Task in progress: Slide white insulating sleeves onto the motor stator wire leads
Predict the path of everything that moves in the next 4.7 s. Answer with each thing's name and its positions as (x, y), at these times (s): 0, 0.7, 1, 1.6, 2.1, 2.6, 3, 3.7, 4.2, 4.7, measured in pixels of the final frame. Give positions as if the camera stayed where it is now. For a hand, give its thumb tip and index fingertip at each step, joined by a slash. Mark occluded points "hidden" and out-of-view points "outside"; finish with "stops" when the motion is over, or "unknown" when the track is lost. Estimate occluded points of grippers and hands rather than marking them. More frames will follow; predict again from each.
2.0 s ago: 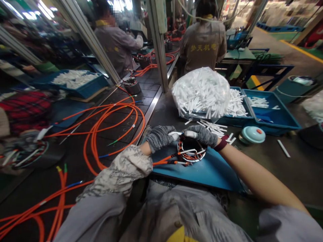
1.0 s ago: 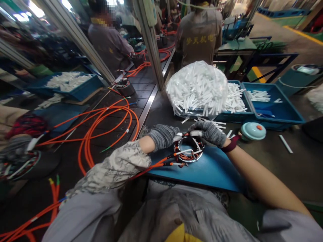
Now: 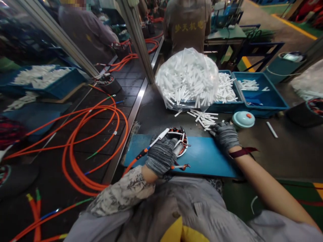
white insulating sleeve: hidden (197, 131) (195, 130) (196, 130) (179, 139) (189, 134) stops
left hand: (179, 149)/(180, 143) (188, 143)/(181, 139) (169, 166)/(171, 157) (165, 155)/(176, 146) (167, 152)/(177, 139) (189, 169)/(189, 164) (199, 157)/(198, 154) (199, 155)/(193, 154) (174, 162)/(175, 157) (177, 154)/(179, 147)
right hand: (211, 130)/(211, 128) (200, 131)/(197, 127) (198, 130)/(194, 127) (200, 132)/(197, 129) (182, 139)/(176, 137) (207, 124)/(204, 122) (205, 129)/(202, 128) (251, 103)/(248, 98) (215, 130)/(213, 129) (207, 145)/(203, 142)

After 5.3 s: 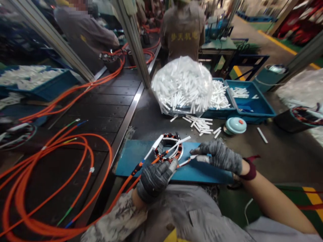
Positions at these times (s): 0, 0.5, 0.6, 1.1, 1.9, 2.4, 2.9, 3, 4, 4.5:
white insulating sleeve: (193, 157) (184, 168) (183, 169) (181, 174) (196, 159) (180, 169) (180, 170) (181, 171) (184, 173) (183, 170)
left hand: (172, 166)/(176, 161) (174, 171)/(178, 166) (174, 173)/(179, 169) (171, 170)/(176, 166) (174, 170)/(177, 168) (176, 174)/(176, 167) (174, 168)/(176, 163) (173, 169)/(178, 165) stops
right hand: (198, 157)/(191, 152) (195, 172)/(187, 163) (192, 167)/(188, 160) (190, 169)/(190, 185) (201, 161)/(196, 156) (193, 170)/(187, 165) (184, 170)/(184, 170) (185, 168)/(188, 176) (191, 168)/(193, 185) (187, 166)/(195, 182)

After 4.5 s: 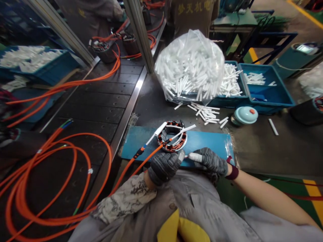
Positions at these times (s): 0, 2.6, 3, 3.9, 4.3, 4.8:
motor stator with orange cables: (172, 136) hidden (18, 109) stops
white insulating sleeve: (189, 128) hidden outside stops
white insulating sleeve: (186, 157) hidden (37, 92) stops
right hand: (190, 154)/(197, 168) (212, 157)/(202, 153) stops

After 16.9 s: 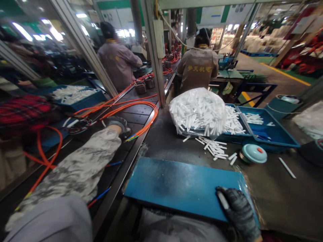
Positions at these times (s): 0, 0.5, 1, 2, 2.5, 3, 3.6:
motor stator with orange cables: hidden (117, 157) (113, 160) (182, 178) (181, 181) (180, 182) (181, 177)
white insulating sleeve: hidden hidden hidden (171, 175) (167, 168) (170, 169) (175, 161)
right hand: (224, 196)/(218, 190) (222, 196)/(220, 190) (221, 196)/(220, 191) (201, 173)/(192, 161) (176, 168)/(173, 165) (180, 172)/(173, 169) (182, 163)/(178, 160)

